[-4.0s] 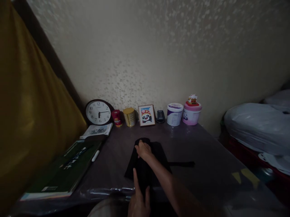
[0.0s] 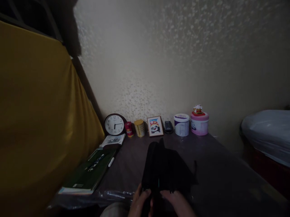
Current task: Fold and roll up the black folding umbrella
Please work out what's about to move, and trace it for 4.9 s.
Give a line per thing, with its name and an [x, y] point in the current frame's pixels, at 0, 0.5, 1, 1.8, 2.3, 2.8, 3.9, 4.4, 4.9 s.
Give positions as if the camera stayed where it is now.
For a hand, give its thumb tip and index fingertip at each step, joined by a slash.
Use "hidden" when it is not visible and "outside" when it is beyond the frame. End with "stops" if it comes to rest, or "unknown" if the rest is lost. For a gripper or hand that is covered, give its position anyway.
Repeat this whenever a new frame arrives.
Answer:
black folding umbrella: [159, 172] [153, 172] [155, 173] [153, 170] [153, 173] [152, 174] [152, 172] stops
left hand: [151, 187]/[151, 184] [151, 186]/[147, 182] [153, 193]/[145, 183] [154, 189]/[144, 178] [153, 193]/[145, 181] unknown

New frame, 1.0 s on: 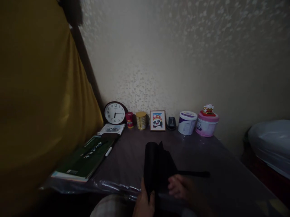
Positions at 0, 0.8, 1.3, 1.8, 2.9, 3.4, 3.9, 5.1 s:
black folding umbrella: [155, 170] [155, 168] [153, 170] [151, 170] [152, 168] [151, 167] [153, 167] [150, 166]

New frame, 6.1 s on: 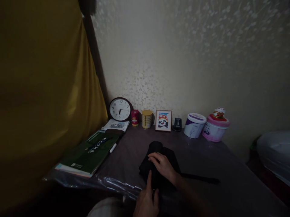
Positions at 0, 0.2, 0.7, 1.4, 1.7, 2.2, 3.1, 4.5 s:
right hand: [152, 157]/[147, 157] [155, 155]/[151, 154] [151, 162]/[147, 158] [177, 163]/[174, 159] [181, 161]/[177, 159] [175, 158]/[172, 161] [148, 155]/[149, 149] [144, 173]/[139, 176]

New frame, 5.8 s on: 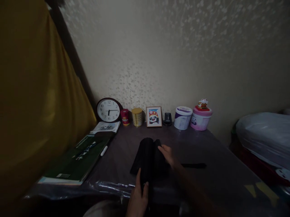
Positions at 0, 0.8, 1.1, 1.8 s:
right hand: [158, 147]/[159, 151] [143, 146]/[144, 143] [141, 148]/[142, 147] [147, 156]/[143, 153]

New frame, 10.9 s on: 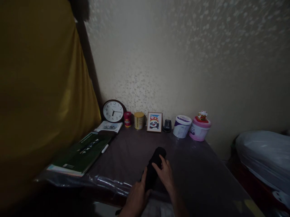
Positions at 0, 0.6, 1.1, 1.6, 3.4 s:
right hand: [155, 162]/[159, 155] [155, 162]/[155, 164] [153, 161]/[152, 161] [166, 158]/[163, 159] [177, 170]/[173, 167]

